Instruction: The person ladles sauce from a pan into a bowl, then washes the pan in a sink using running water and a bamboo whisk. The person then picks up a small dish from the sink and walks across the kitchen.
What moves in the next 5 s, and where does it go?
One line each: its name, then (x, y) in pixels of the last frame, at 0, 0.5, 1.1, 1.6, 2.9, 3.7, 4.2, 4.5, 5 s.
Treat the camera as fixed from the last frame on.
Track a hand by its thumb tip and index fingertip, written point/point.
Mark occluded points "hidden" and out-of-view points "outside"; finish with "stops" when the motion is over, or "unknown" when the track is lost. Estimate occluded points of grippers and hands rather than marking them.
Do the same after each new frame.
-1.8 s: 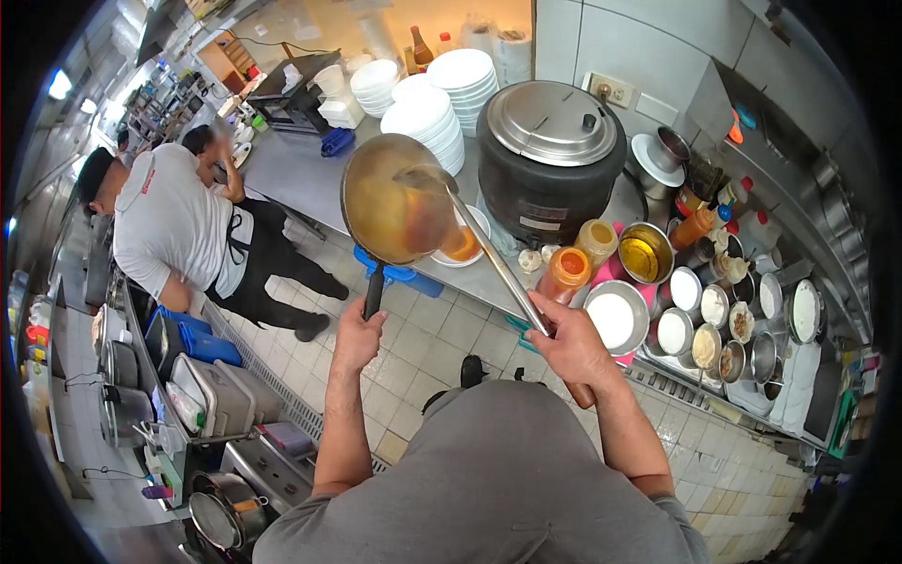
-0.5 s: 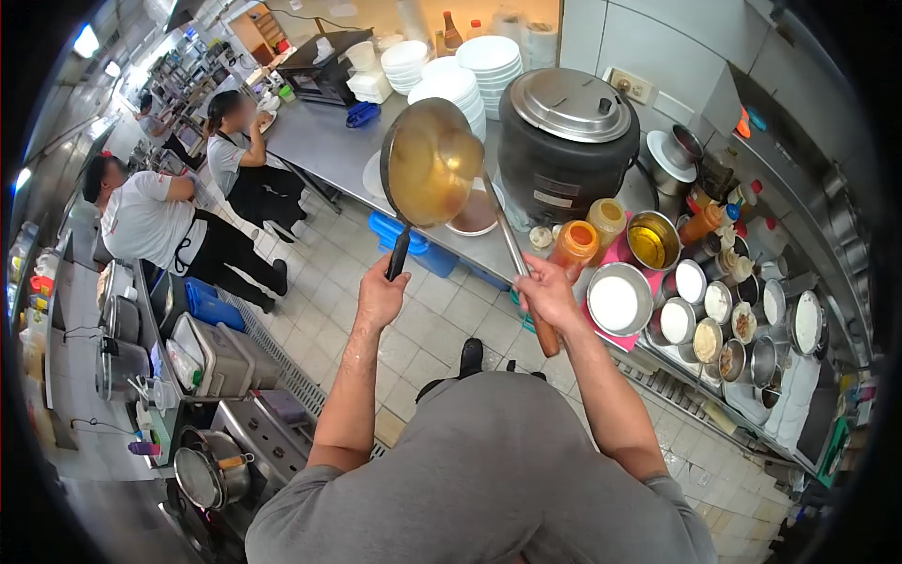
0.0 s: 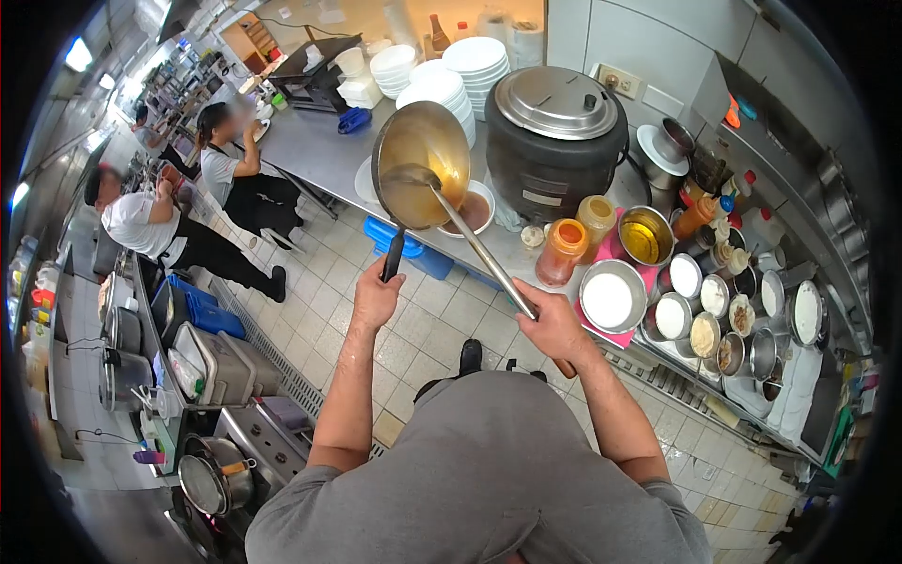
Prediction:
metal frying pan with black handle: (420, 165) (412, 158) (408, 160) (411, 157) (398, 159) (409, 152) stops
long metal ladle with wooden grip: (479, 251) (474, 238) (468, 252) (466, 223) (469, 223) (450, 240) (456, 242) (477, 219) (453, 223)
left hand: (402, 278)/(396, 257) (376, 264)/(377, 247) (363, 258)/(367, 239) (363, 253)/(368, 237) (355, 253)/(358, 237) (361, 249)/(366, 232) (359, 244)/(364, 227) (364, 239)/(367, 220) (362, 247)/(365, 229)
right hand: (521, 317)/(515, 276) (486, 299)/(494, 266) (477, 300)/(489, 269) (470, 276)/(484, 243) (486, 293)/(488, 256) (475, 314)/(478, 274) (478, 308)/(483, 272) (489, 271)/(491, 233) (481, 288)/(482, 250)

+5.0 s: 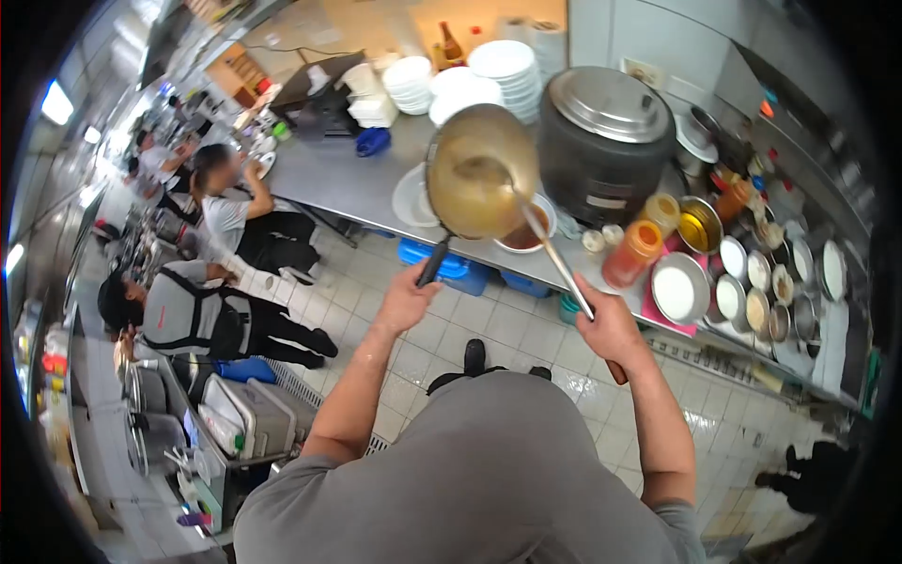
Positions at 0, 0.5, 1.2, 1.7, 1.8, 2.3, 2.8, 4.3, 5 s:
metal frying pan with black handle: (481, 172) (485, 175) (486, 180) (488, 182) (493, 186) (499, 188) (497, 189) (495, 179) (503, 182)
long metal ladle with wooden grip: (547, 248) (553, 257) (563, 294) (558, 292) (557, 283) (560, 282) (560, 280) (578, 259) (588, 298)
left hand: (439, 286)/(436, 264) (435, 294)/(436, 272) (435, 297)/(434, 272) (439, 298)/(440, 274) (439, 301)/(441, 277) (439, 300)/(441, 276) (439, 306)/(436, 281) (444, 297)/(443, 275) (447, 295)/(444, 270)
right hand: (587, 314)/(582, 273) (586, 325)/(580, 281) (600, 352)/(589, 309) (598, 354)/(585, 311) (598, 348)/(586, 304) (600, 353)/(589, 310) (606, 346)/(590, 307) (593, 309)/(597, 275) (618, 355)/(615, 321)

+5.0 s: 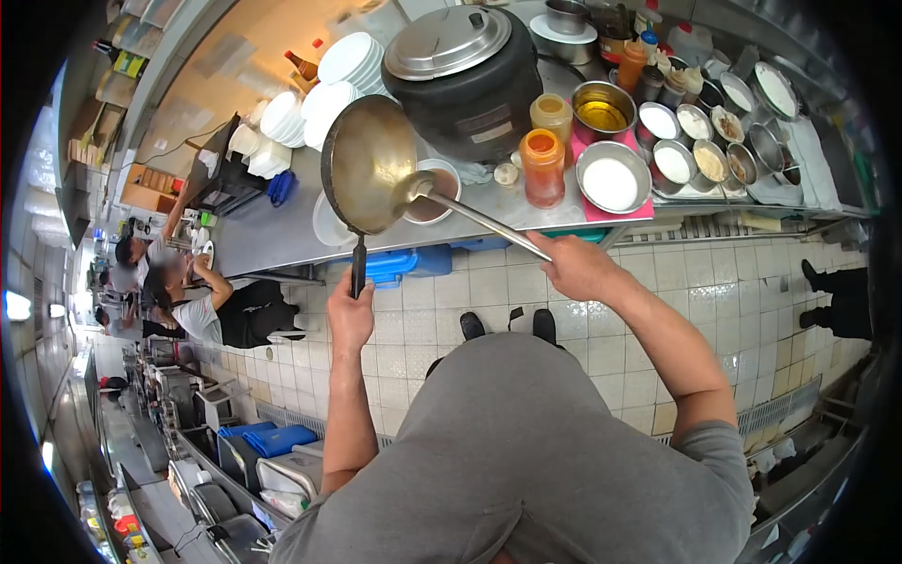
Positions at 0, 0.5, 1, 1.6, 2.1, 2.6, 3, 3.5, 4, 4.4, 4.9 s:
metal frying pan with black handle: (369, 165) (371, 161) (356, 172) (428, 319) (634, 494) (781, 456) (825, 437) (843, 438) hidden hidden (792, 518)
long metal ladle with wooden grip: (493, 226) (489, 215) (491, 195) (504, 315) (657, 482) (805, 452) (837, 421) hidden hidden hidden (817, 499)
translucent white plastic jug: hidden hidden hidden hidden hidden (764, 535) (764, 535) (764, 535) (764, 535) (767, 537) (742, 544)
left hand: (369, 288)/(358, 267) (372, 283)/(360, 261) (360, 291)/(345, 271) (515, 379)/(519, 384) (699, 485)/(708, 476) (824, 439)/(822, 430) (847, 421)/(842, 423) unknown
right hand: (553, 266)/(535, 235) (558, 257)/(532, 224) (548, 256)/(529, 216) (573, 323)/(560, 330) (687, 493)/(691, 488) (829, 459)/(828, 456) (810, 487)/(807, 484) unknown

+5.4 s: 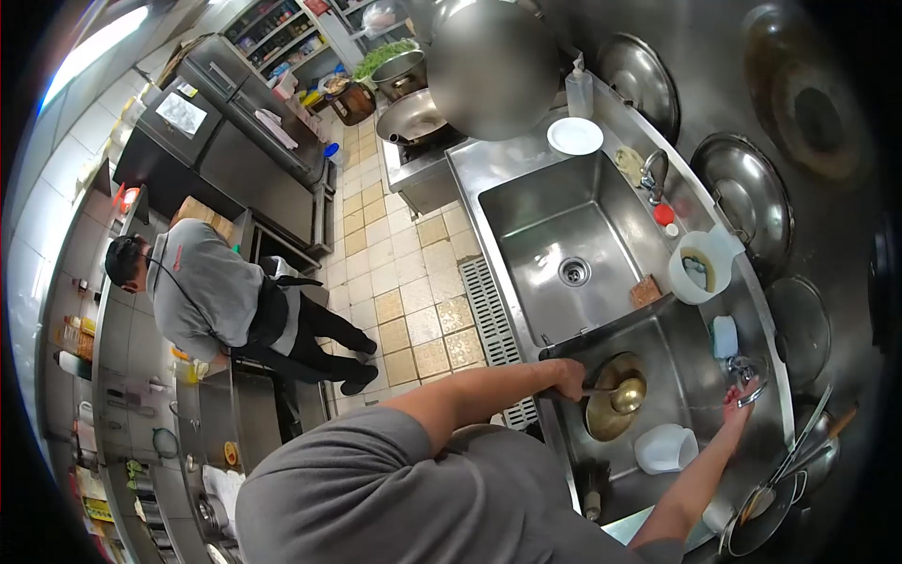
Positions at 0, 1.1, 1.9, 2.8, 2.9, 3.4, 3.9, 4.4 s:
long metal ladle with wooden grip: (592, 391) (595, 388) (595, 388) (682, 419) (674, 416) (688, 396) (672, 406) (693, 397)
left hand: (571, 402)/(566, 396) (397, 350)/(397, 345) (528, 337)/(537, 333) (710, 429)/(710, 422) (697, 429)/(698, 422) (687, 425)/(688, 423) stops
right hand: (754, 378)/(744, 379) (746, 397)/(741, 383) (580, 529)/(584, 524) (393, 522)/(395, 518) (402, 522)/(403, 520) (394, 518)/(394, 514) (401, 530)/(401, 524) (376, 495)/(375, 489)

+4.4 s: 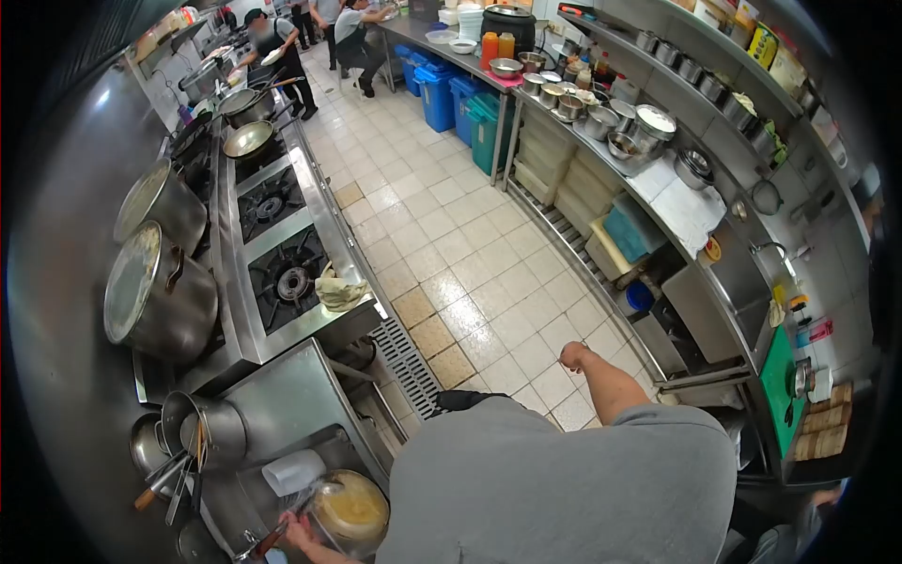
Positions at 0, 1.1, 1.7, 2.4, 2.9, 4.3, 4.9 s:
long metal ladle with wooden grip: (293, 519) (297, 517) (287, 529) (317, 525) (318, 520) (340, 533) (354, 498)
left hand: (287, 511)/(286, 511) (273, 520)/(277, 519) (274, 529)/(278, 532) (305, 526)/(301, 524) (297, 518)/(301, 522) (324, 536)/(323, 538) (363, 491)/(358, 491)
right hand: (561, 360)/(564, 363) (543, 347)/(544, 350) (519, 338)/(519, 337) (528, 348)/(528, 348) (514, 342)/(513, 341) (516, 344)/(515, 344) (398, 391)/(401, 394)

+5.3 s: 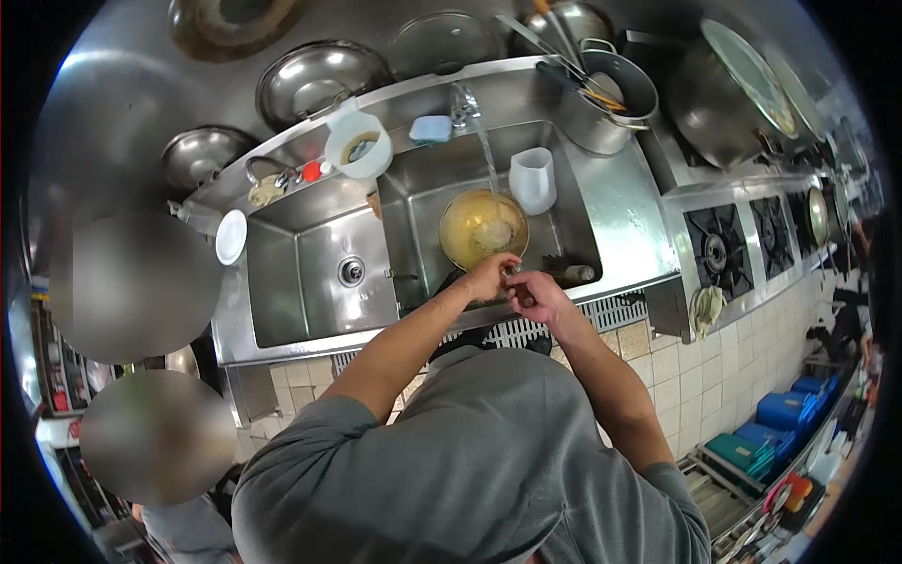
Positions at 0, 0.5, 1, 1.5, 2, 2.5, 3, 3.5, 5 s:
long metal ladle with wooden grip: (505, 262) (534, 257) (581, 243) (562, 240) (565, 253) (575, 249) (576, 240) (576, 242) (584, 265)
left hand: (505, 278)/(518, 260) (496, 160)/(497, 159) (517, 142)/(517, 153) (504, 130)/(508, 138) (510, 141)/(508, 145) (502, 150)/(504, 139) (496, 145)/(500, 160) (506, 154)/(511, 152) (513, 165)/(517, 169)
right hand: (515, 276)/(510, 275) (550, 311)/(552, 277) (623, 340)/(607, 319) (617, 332)/(614, 302) (623, 339)/(613, 299) (614, 327)/(615, 298) (584, 332)/(589, 307) (584, 336)/(591, 303) (590, 352)/(592, 319)

